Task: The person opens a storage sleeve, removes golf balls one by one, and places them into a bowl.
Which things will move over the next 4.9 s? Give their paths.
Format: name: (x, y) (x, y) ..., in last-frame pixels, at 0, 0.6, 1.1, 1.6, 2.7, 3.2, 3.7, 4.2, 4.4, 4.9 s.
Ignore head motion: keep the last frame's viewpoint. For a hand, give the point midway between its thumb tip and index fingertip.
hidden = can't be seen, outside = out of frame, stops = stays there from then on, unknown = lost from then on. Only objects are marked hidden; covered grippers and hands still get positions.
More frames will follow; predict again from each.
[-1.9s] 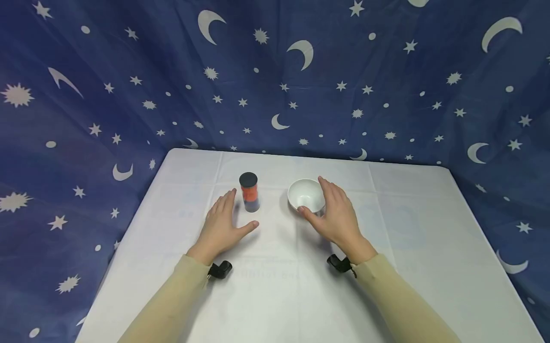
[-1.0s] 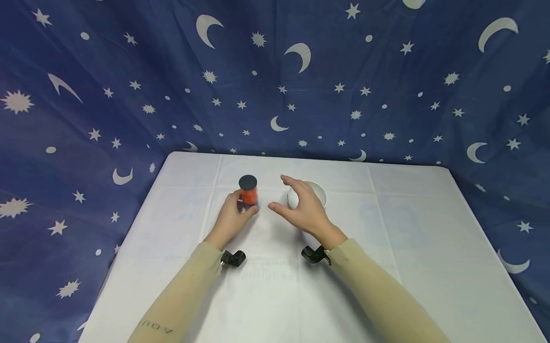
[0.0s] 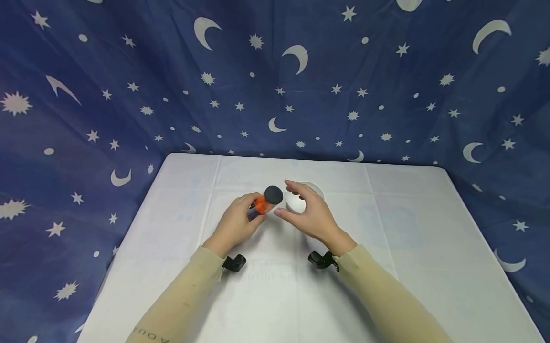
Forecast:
clear plastic storage sleeve: (261, 206) (267, 208) (265, 209) (266, 214) (268, 221) (267, 218) (265, 221) (262, 220) (261, 220) (257, 222)
black sleeve cap: (273, 195) (285, 200) (287, 199) (287, 199) (293, 217) (290, 214) (289, 218) (289, 216) (291, 214) (311, 205)
orange golf ball: (266, 202) (276, 203) (277, 203) (277, 205) (282, 219) (279, 215) (279, 219) (277, 219) (275, 219) (272, 220)
orange golf ball: (260, 206) (267, 208) (265, 209) (266, 214) (268, 220) (266, 218) (264, 221) (261, 220) (259, 220) (256, 222)
left hand: (263, 206) (267, 209) (265, 209) (269, 213) (271, 220) (271, 220) (269, 220) (268, 221) (266, 221) (262, 222)
right hand: (280, 196) (281, 200) (281, 200) (282, 200) (291, 222) (287, 217) (286, 222) (286, 221) (288, 217) (309, 207)

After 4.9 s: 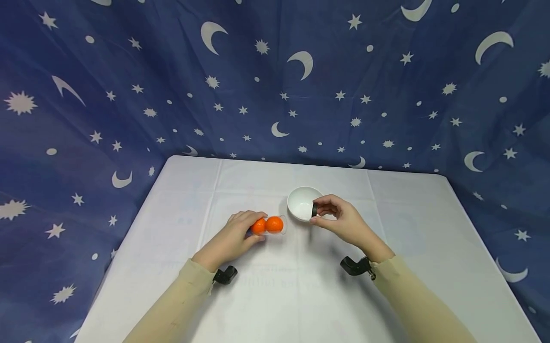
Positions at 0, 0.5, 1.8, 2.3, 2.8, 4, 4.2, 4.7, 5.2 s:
black sleeve cap: (315, 210) (335, 208) (363, 216) (367, 219) stops
right hand: (312, 212) (334, 209) (363, 216) (367, 220) (364, 214) (307, 223) (300, 227) (291, 229) (290, 229)

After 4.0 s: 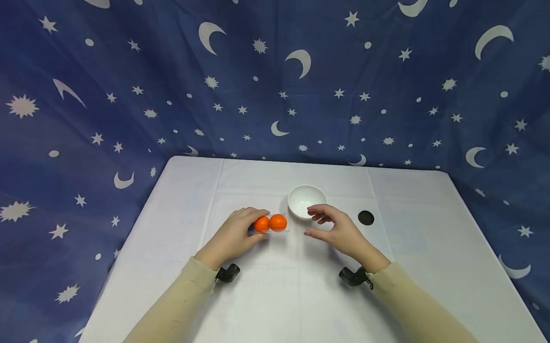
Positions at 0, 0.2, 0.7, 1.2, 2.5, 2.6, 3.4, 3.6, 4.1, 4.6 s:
orange golf ball: (278, 223) (280, 224) (284, 226) (282, 225) (290, 224) (289, 224) (309, 202) (310, 197) (306, 193) (300, 198)
blue golf ball: hidden hidden (257, 229) hidden (256, 222) (256, 222) (249, 223) (249, 222) (247, 224) (244, 225)
right hand: (306, 221) (300, 225) (291, 228) (290, 227) (288, 226) (289, 226) (308, 205) (309, 199) (305, 196) (298, 199)

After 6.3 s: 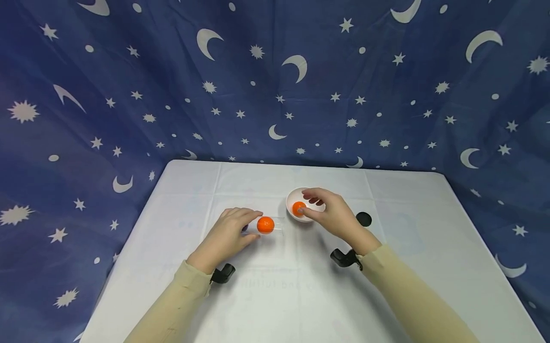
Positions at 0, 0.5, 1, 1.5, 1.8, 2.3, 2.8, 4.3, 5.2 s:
orange golf ball: (266, 225) (268, 224) (270, 225) (261, 225) (260, 224) (263, 224) (271, 225) (281, 224) (284, 223)
blue golf ball: (245, 227) (247, 226) (249, 227) (249, 227) (250, 226) (250, 226) (254, 224) (263, 221) (262, 221)
right hand: (300, 203) (292, 226) (287, 229) (286, 228) (285, 229) (283, 230) (284, 229) stops

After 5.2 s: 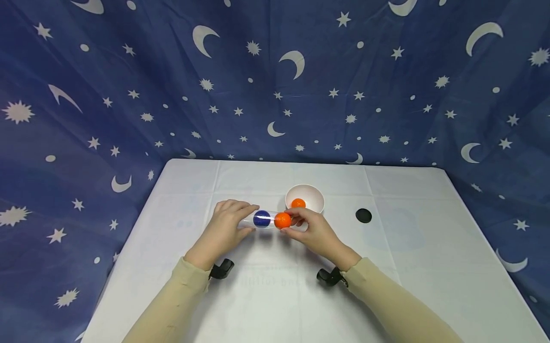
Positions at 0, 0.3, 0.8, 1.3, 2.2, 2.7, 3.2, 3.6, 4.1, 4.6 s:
orange golf ball: (283, 221) (285, 220) (301, 207) (311, 196) stops
right hand: (282, 223) (285, 223) (302, 209) (310, 198) (310, 200) (309, 197) (304, 195) (295, 212) (286, 221) (283, 223)

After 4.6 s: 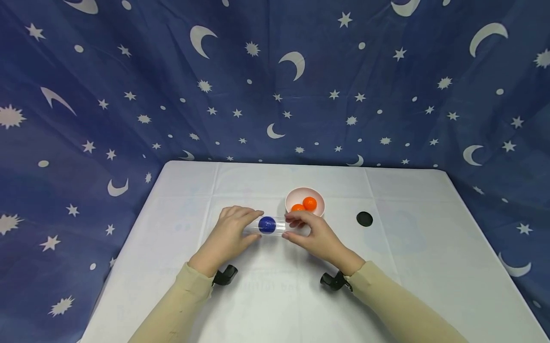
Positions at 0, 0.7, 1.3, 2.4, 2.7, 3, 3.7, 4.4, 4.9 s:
blue golf ball: (266, 225) (264, 224) (282, 229) (292, 218) (295, 209) (301, 200) (302, 195) (296, 197) (295, 199)
right hand: (283, 227) (281, 229) (281, 230) (291, 221) (295, 212) (299, 201) (300, 195) (294, 197) (292, 199)

